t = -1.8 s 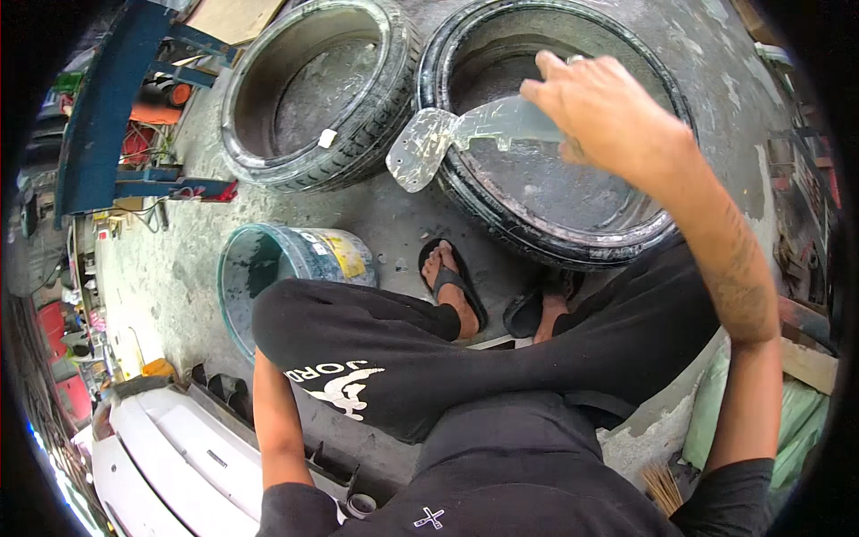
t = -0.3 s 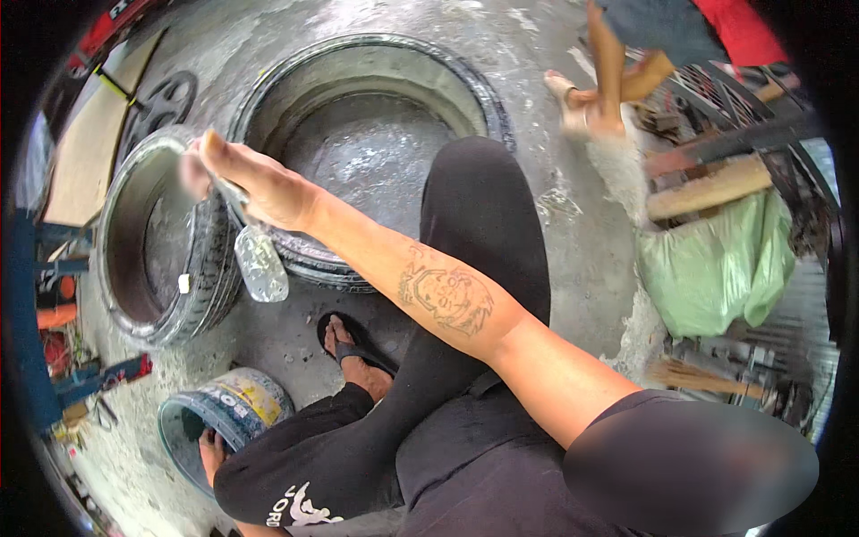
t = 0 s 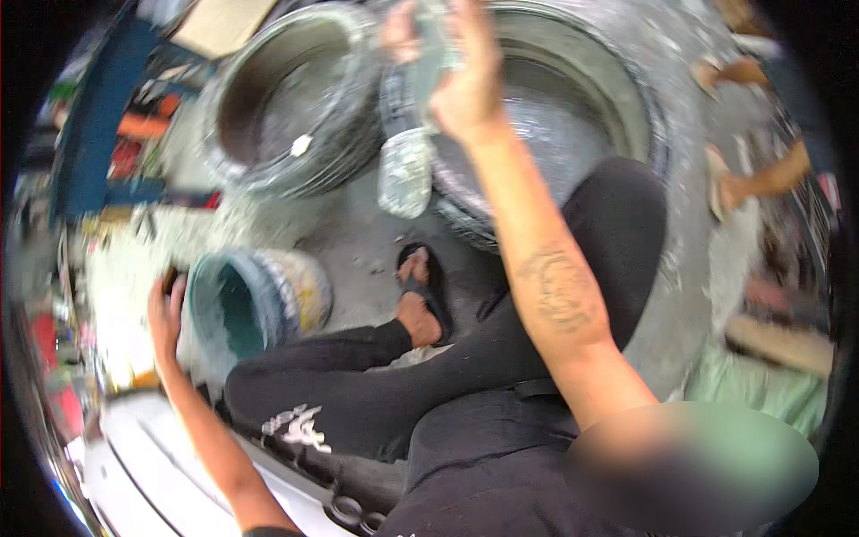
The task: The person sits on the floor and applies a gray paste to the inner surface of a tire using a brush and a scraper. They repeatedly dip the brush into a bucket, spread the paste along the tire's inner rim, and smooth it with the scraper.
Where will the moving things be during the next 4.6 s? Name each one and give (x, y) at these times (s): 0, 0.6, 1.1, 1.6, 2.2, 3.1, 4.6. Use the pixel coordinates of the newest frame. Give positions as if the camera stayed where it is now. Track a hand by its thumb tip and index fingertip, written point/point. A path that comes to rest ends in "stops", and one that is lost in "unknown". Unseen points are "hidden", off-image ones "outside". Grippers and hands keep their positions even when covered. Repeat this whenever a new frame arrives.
long flat gray plate: (429, 74) (410, 94) (365, 124) (381, 107) (404, 103) (404, 106) (405, 154)
wooden sanding block: (174, 285) (407, 180) (390, 185) (395, 185) (402, 169) (399, 157) (404, 203)
black sandpaper piece: (172, 277) (408, 172) (399, 180) (390, 189) hidden hidden (420, 178)
left hand: (177, 285)/(165, 277) (416, 186)/(405, 163) (400, 183)/(395, 166) (401, 193)/(394, 175) (415, 167)/(393, 152) (413, 155)/(393, 147) (424, 189)/(418, 165)
right hand: outside/(401, 25) (498, 35)/(373, 49) (342, 133)/(366, 113) (346, 120)/(357, 105) (358, 152)/(377, 118) (369, 152)/(382, 115) (371, 147)/(343, 111)

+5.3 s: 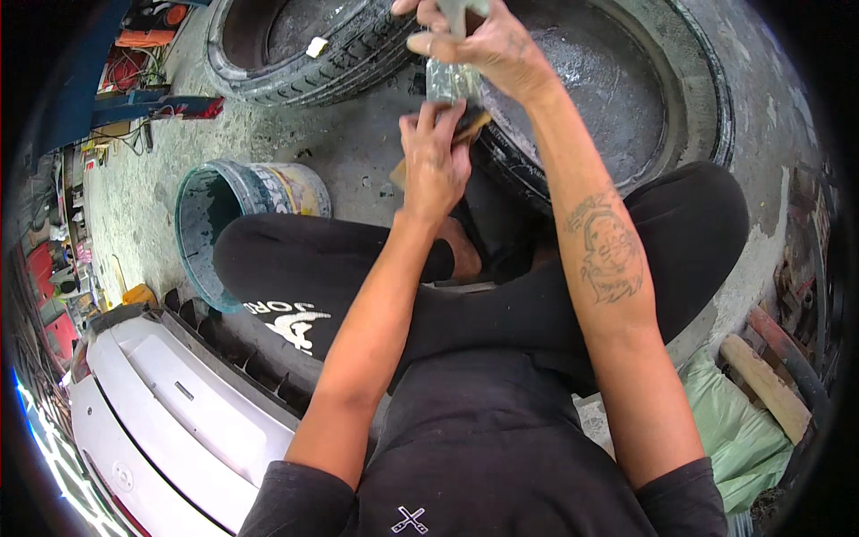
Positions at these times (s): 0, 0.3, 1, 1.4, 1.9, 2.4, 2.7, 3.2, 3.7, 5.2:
long flat gray plate: (455, 27) (438, 26) (454, 29) (444, 25) (447, 27) (470, 28) (459, 11) (496, 12) (486, 21) (493, 3)
wooden sanding block: (440, 148) (431, 146) (407, 118) (437, 115) (424, 105) (441, 135) (430, 126) (419, 107) (443, 147) (423, 109)
black sandpaper piece: (466, 122) (458, 119) (410, 99) (447, 90) (422, 91) (454, 110) (441, 96) (416, 96) (459, 118) (421, 100)
left hand: (459, 136)/(466, 103) (454, 122)/(460, 87) (419, 118)/(400, 98) (453, 110)/(442, 86) (432, 105)/(418, 88) (455, 119)/(444, 93) (448, 109)/(434, 84) (430, 108)/(408, 92) (464, 131)/(453, 103) (433, 110)/(414, 92)
right hand: (410, 48)/(399, 11) (394, 48)/(386, 12) (402, 49)/(392, 11) (393, 49)/(387, 2) (395, 54)/(390, 13) (421, 45)/(410, 9) (406, 42)/outside (449, 45)/(450, 9) (435, 59)/(439, 21) (457, 26)/outside

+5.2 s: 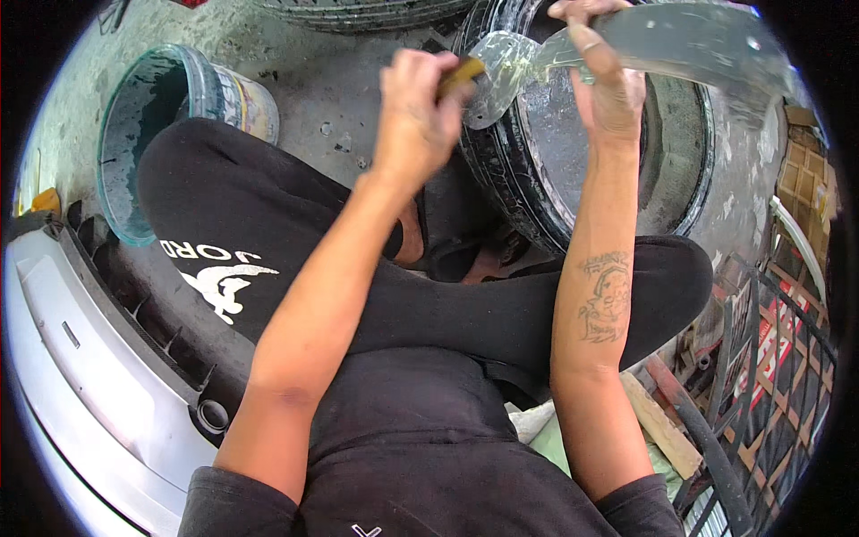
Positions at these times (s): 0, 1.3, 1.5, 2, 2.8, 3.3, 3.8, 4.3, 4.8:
long flat gray plate: (617, 38) (570, 30) (590, 32) (577, 13) (582, 11) outside (542, 6) (565, 1) (561, 11)
wooden sanding block: (454, 81) (440, 115) (413, 125) outside (402, 25) (465, 50) (471, 79) (492, 86) (439, 42)
black sandpaper piece: (456, 70) (469, 51) (483, 40) outside (413, 6) (461, 22) (467, 31) (485, 33) outside
left hand: (463, 86)/(454, 59) (430, 25)/(464, 19) (407, 9)/(462, 22) outside outside outside outside outside outside
right hand: (571, 32)/(600, 2) (502, 37)/(504, 17) (522, 30)/(527, 23) outside outside outside outside outside outside

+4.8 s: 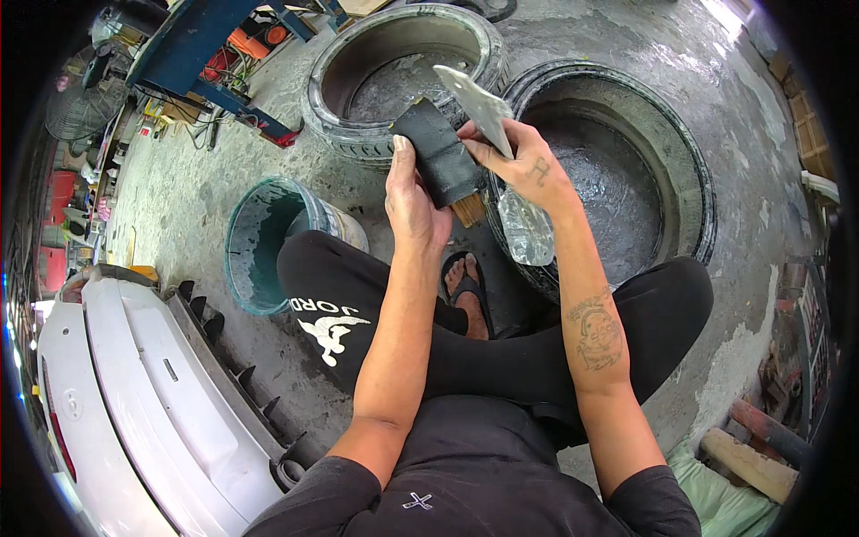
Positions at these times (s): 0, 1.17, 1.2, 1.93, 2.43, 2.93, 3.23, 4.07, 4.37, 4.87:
long flat gray plate: (497, 137) (509, 135) (508, 137) (514, 137) (508, 135) (533, 124) (573, 121) (596, 131) (597, 131) (604, 123)
wooden sanding block: (451, 175) (421, 190) (421, 190) (429, 213) (456, 209) (448, 206) (282, 162) (334, 226) (256, 186) (447, 121)
black sandpaper piece: (438, 153) (456, 179) (456, 179) (462, 171) (460, 172) (474, 145) (513, 135) (552, 152) (543, 149) (544, 131)
left hand: (394, 140)/(428, 126) (460, 172)/(444, 187) (460, 172)/(444, 186) (434, 160)/(436, 171) (437, 160)/(465, 157) (433, 165)/(453, 162) (274, 157)/(269, 147) (311, 250)/(310, 250) (253, 169)/(274, 178) (434, 109)/(460, 108)
right hand: (466, 140)/(468, 139) (472, 150)/(481, 141) (469, 155)/(478, 143) (475, 155)/(483, 152) (471, 149)/(475, 143) (494, 124)/(494, 121) (538, 117)/(538, 112) (559, 124)/(561, 114) (570, 126)/(570, 118) (568, 112)/(568, 112)

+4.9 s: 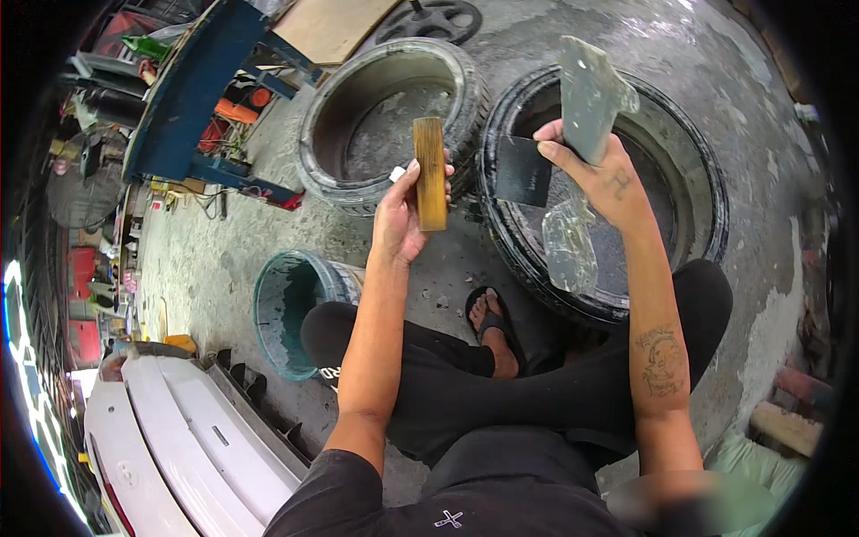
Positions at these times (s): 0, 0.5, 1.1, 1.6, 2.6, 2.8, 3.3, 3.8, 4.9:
long flat gray plate: (584, 145) (585, 145) (597, 137) (589, 138) (544, 168) (544, 167) (543, 169) (539, 168) (518, 170)
wooden sanding block: (429, 175) (448, 172) (470, 193) (473, 182) (486, 223) (485, 224) (486, 222) (478, 242) (492, 225)
black sandpaper piece: (523, 170) (526, 167) (536, 158) (528, 164) (490, 185) (488, 185) (489, 182) (484, 198) (488, 213)
left hand: (413, 167)/(440, 157) (432, 174)/(440, 161) (486, 210)/(473, 189) (478, 199)/(468, 184) (461, 174)/(492, 172) (458, 172)/(493, 180) (456, 175)/(490, 183) (454, 187)/(498, 176) (503, 234)/(490, 215)
right hand: (544, 145)/(545, 142) (545, 143)/(545, 139) (556, 134)/(557, 129) (547, 141)/(549, 135) (504, 166)/(505, 149) (504, 166)/(504, 152) (506, 160)/(509, 156) (498, 177)/(498, 158) (511, 160)/(477, 150)

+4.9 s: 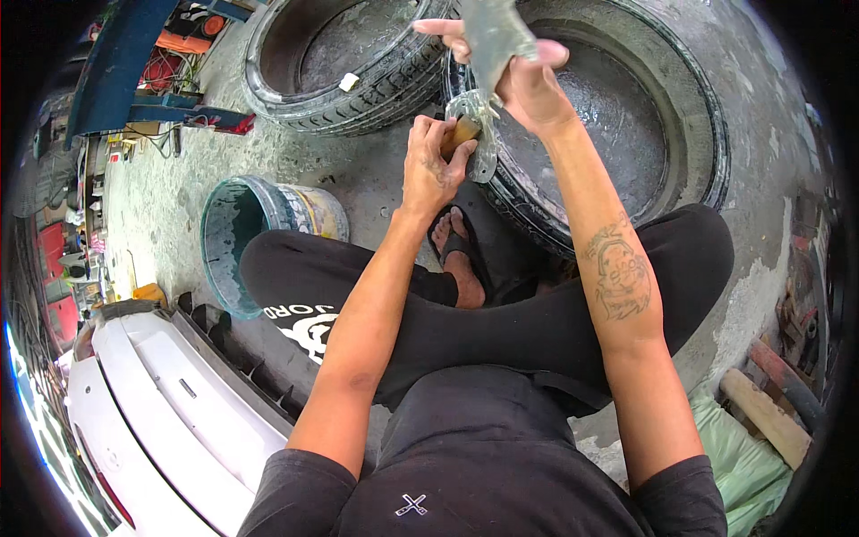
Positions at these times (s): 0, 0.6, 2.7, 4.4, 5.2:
long flat gray plate: (490, 64) (534, 77) (523, 84) (530, 82) (531, 107)
wooden sanding block: (458, 136) (461, 129) (476, 135) (456, 137) (478, 143)
left hand: (471, 146)/(455, 124) (476, 132)/(455, 116) (486, 141)/(475, 122) (474, 135)/(461, 118) (481, 142)/(474, 119)
right hand: (481, 51)/(437, 41) (517, 15)/(515, 52) (511, 26)/(489, 22) (504, 34)/(503, 49) (503, 50)/(505, 50)

